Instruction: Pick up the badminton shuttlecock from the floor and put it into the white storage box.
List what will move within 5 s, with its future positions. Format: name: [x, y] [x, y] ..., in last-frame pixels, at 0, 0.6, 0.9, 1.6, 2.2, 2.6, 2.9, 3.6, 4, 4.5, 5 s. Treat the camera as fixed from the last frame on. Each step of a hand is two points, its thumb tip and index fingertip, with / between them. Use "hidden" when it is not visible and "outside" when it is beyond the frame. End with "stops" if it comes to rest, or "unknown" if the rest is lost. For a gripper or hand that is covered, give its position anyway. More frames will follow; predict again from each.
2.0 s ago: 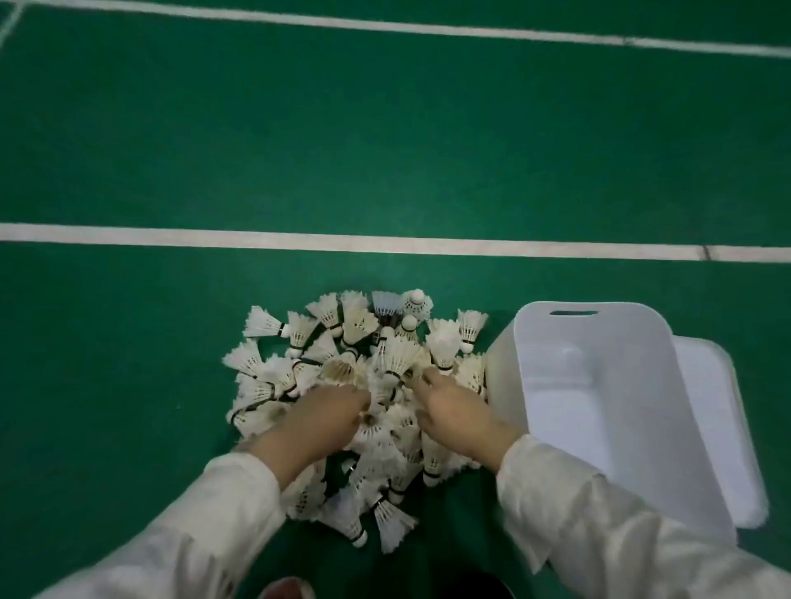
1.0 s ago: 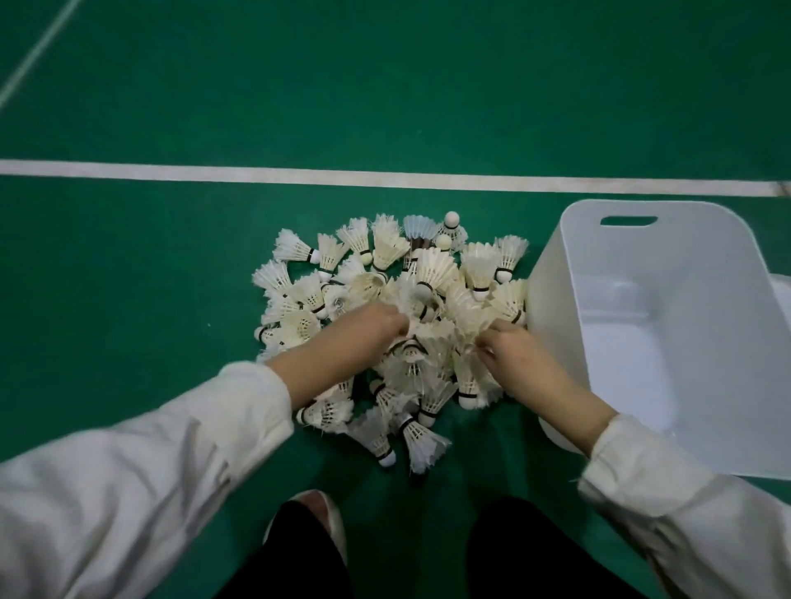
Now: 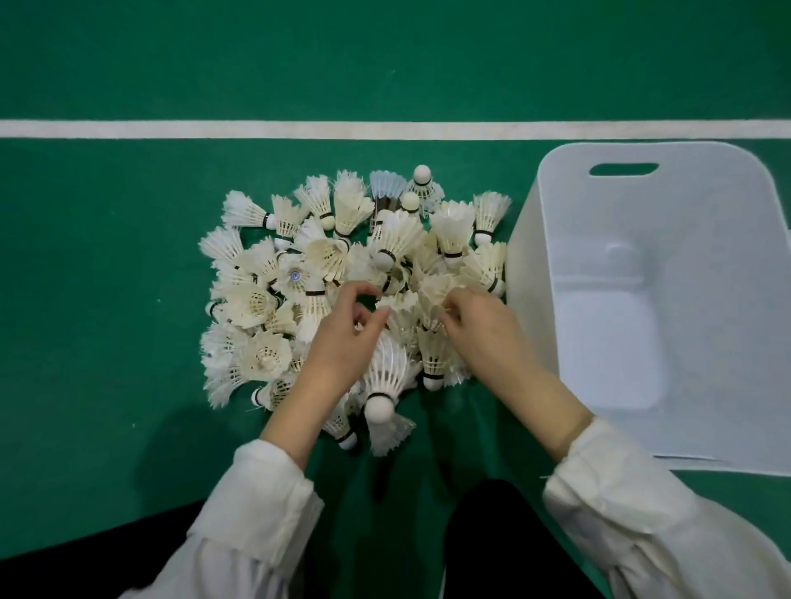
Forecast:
cream feather shuttlecock: [436, 294] [643, 178] [559, 274] [556, 254] stops
cream feather shuttlecock: [398, 311] [403, 293] [439, 310] [520, 336] [606, 273] [575, 269] [577, 266] [582, 258] stops
white feather shuttlecock: [386, 377] [391, 383] [421, 405] [480, 410] [540, 273] [562, 220] [638, 249] [627, 278] [609, 257] [622, 257] [622, 257]
cream feather shuttlecock: hidden hidden hidden hidden [473, 365] [473, 365] [473, 365] [433, 367] [438, 350] [444, 345] [440, 318]
left hand: [388, 303]/[384, 289] [401, 301]/[398, 306] [437, 300]/[428, 313] [515, 289]/[516, 302] [573, 311]/[543, 279] [558, 226]/[549, 232] [634, 240]/[617, 243] [468, 386]/[450, 363] [453, 353]/[447, 363] [387, 348]/[374, 372] [351, 346]/[337, 377]
right hand: [440, 302]/[446, 310] [675, 182]/[664, 180] [575, 265]/[568, 271] [513, 321]/[498, 273] [617, 261]/[617, 267] [605, 246]/[600, 233] [627, 254]/[615, 213] [628, 275]/[629, 282] [613, 267]/[617, 246] [437, 331]/[427, 319] [457, 350]/[438, 320]

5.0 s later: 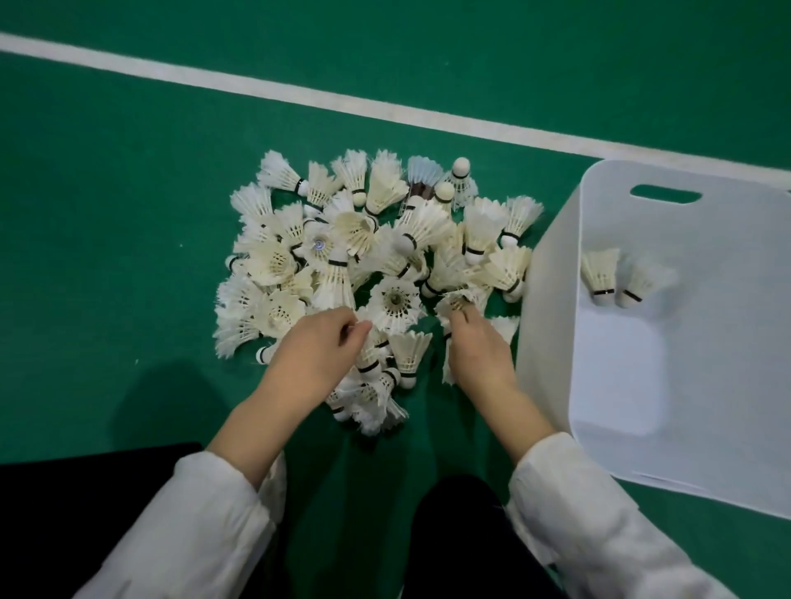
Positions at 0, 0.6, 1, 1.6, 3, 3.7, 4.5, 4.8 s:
cream feather shuttlecock: [459, 306] [420, 298] [442, 286] outside [675, 294] stops
ivory feather shuttlecock: [334, 282] [334, 282] [352, 288] [625, 278] [631, 300] [553, 296] [562, 292] [566, 291]
ivory feather shuttlecock: hidden [313, 387] [375, 384] [548, 375] [560, 367] [543, 290] [629, 316] [629, 304]
left hand: [370, 315]/[352, 342] [323, 316]/[311, 269] [325, 281]/[323, 288] [612, 244]/[566, 297] [617, 258]/[582, 306] [549, 310]/[546, 302] [662, 286]/[673, 258] [474, 328]/[466, 310]
right hand: [468, 341]/[454, 309] [423, 316]/[420, 318] [442, 306]/[439, 305] outside [656, 327]/[636, 324] [562, 285]/[553, 292] [660, 305]/[670, 308] [661, 300]/[670, 305]

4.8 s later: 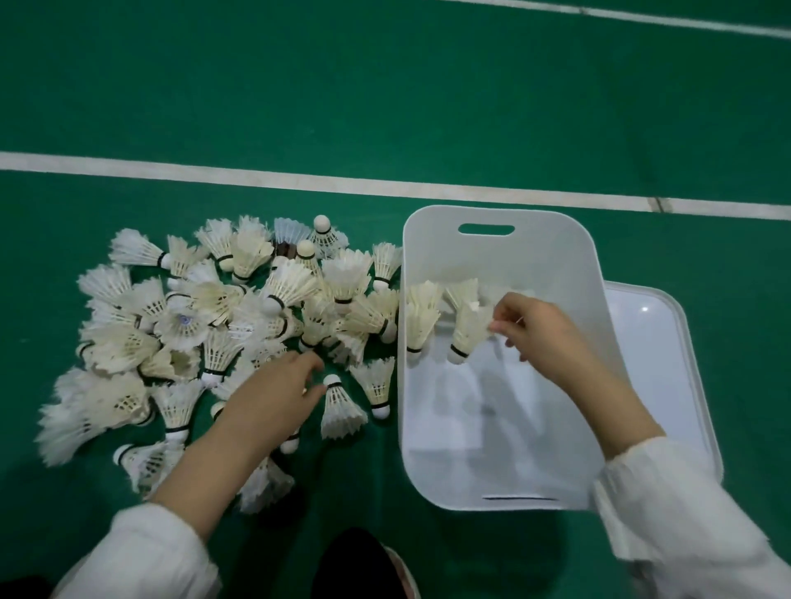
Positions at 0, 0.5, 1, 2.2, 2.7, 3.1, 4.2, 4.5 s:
ivory feather shuttlecock: [468, 331] [449, 323] [435, 323] [435, 323] [435, 323] [435, 323] hidden hidden
white feather shuttlecock: [340, 409] [348, 401] [227, 412] [273, 361] [279, 362] [282, 356] [481, 329] [485, 329]
white feather shuttlecock: hidden hidden hidden [197, 402] [205, 422] [210, 438] [394, 426] [395, 432]
white feather shuttlecock: [268, 366] [268, 366] [268, 366] [268, 366] [269, 362] [248, 354] [456, 340] [460, 345]
left hand: [328, 380]/[324, 362] [349, 410]/[343, 389] [278, 378]/[278, 383] [175, 371]/[169, 358] [232, 391]/[261, 367] [235, 366]/[243, 366] [445, 329]/[446, 336] [446, 340]/[446, 347]
right hand: [492, 323]/[499, 326] [458, 314]/[464, 306] [290, 417]/[279, 389] [307, 377]/[313, 378] [301, 377]/[310, 380] [300, 374]/[306, 377] [491, 333]/[487, 339] [484, 341]/[490, 321]

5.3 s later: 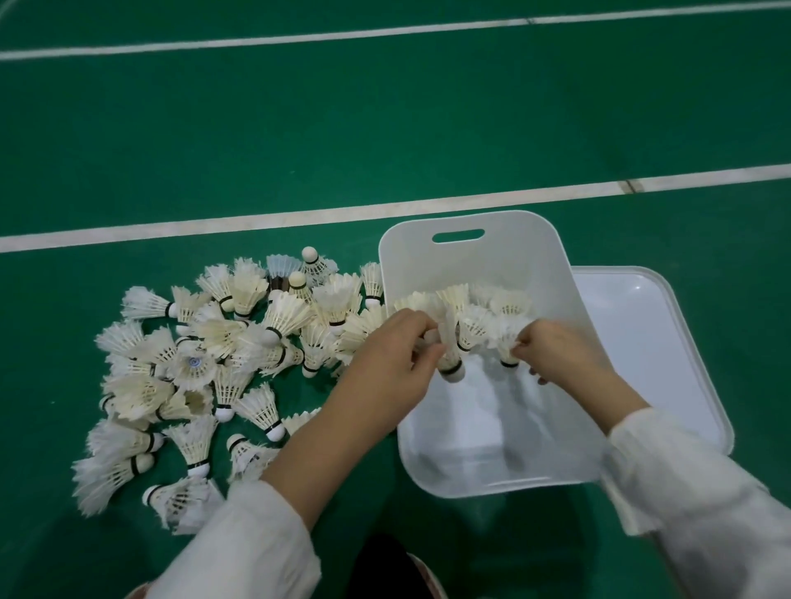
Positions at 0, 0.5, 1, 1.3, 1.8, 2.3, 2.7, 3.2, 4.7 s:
white feather shuttlecock: [508, 340] [508, 333] [522, 360] stops
white feather shuttlecock: [445, 342] [447, 353] [445, 343] [450, 350] [445, 353] [426, 364] [449, 383] [481, 408] [481, 408]
cream feather shuttlecock: [300, 424] [300, 424] [300, 424] [300, 424] [300, 424] [300, 424] [300, 424] [302, 416] [283, 399]
white feather shuttlecock: hidden hidden hidden hidden [268, 475] [268, 475] [268, 475] [279, 471] [170, 498]
left hand: [445, 341]/[440, 341] [451, 362]/[447, 358] [442, 350]/[440, 346] [447, 354]/[444, 351] [322, 317]/[328, 316] [261, 372]/[255, 383] [215, 417]/[227, 414] [234, 518]/[256, 501] [184, 443]/[181, 441]
right hand: [520, 348]/[525, 361] [524, 357]/[513, 347] [539, 361]/[534, 340] [462, 375]/[452, 326] [456, 355]/[465, 360] [420, 362]/[422, 337] [271, 383]/[270, 377] [307, 418]/[311, 421] [288, 410]/[286, 406]

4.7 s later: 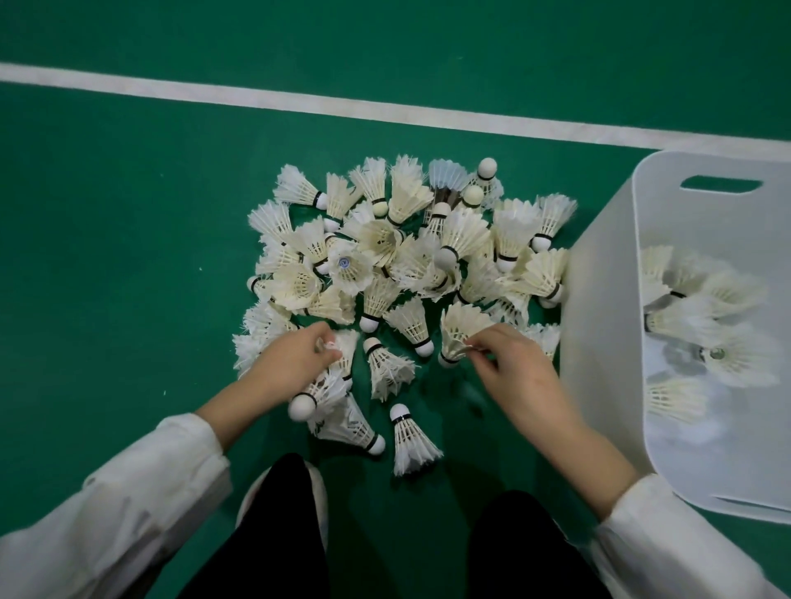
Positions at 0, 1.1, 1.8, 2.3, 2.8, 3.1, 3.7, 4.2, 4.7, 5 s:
cream feather shuttlecock: [461, 332] [626, 324] [717, 331] [717, 331] [717, 331] hidden hidden hidden hidden hidden
white feather shuttlecock: [319, 394] [558, 360] [620, 356] [627, 284] [646, 299] [692, 304] [604, 342] hidden hidden hidden
white feather shuttlecock: [342, 351] [703, 295] outside [691, 327] [708, 353] hidden hidden hidden hidden hidden
white feather shuttlecock: [412, 325] [412, 325] [412, 325] [412, 325] [412, 325] [412, 325] [412, 325] [418, 347] [406, 355] [427, 341]
left hand: [341, 347]/[334, 343] [688, 312]/[668, 300] [779, 297]/[780, 240] [622, 307]/[627, 303] [649, 313]/[649, 303] [727, 317]/[720, 293] [427, 324]/[429, 296] [415, 322]/[422, 310] [404, 358]/[409, 353] [348, 320]/[350, 307]
right hand: [470, 347]/[463, 341] [634, 329]/[647, 347] outside [678, 353]/[690, 366] [731, 335]/[743, 299] [725, 322]/[726, 320] [605, 337]/[602, 345] [666, 313]/[650, 288] [423, 366]/[411, 343] [426, 356]/[439, 353]

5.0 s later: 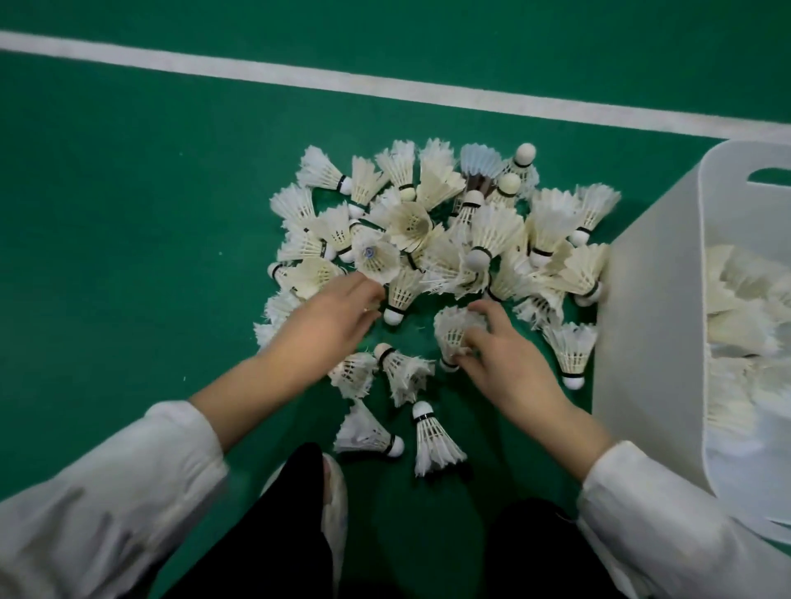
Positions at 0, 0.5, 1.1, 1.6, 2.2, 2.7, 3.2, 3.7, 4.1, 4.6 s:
white feather shuttlecock: [456, 336] [473, 343] [478, 323] [481, 324] [487, 326] [552, 282] outside outside outside outside
shuttlecock with blue inner label: [374, 254] [374, 254] [374, 254] [364, 270] [375, 370] [413, 316] [773, 347] [693, 395] [765, 414] [768, 354]
cream feather shuttlecock: [315, 277] [317, 275] [366, 313] [399, 339] [405, 328] [459, 273] outside [776, 339] outside outside
left hand: [377, 312]/[379, 298] [311, 299]/[313, 303] [340, 252]/[343, 255] [351, 251]/[352, 258] [372, 343]/[391, 333] [429, 289]/[439, 268] outside [737, 359]/[746, 321] outside outside
right hand: [457, 353]/[471, 350] [465, 342]/[481, 347] [477, 334]/[484, 339] [480, 335]/[486, 340] [486, 339]/[494, 345] [543, 301]/[542, 306] outside [660, 393]/[637, 375] outside outside

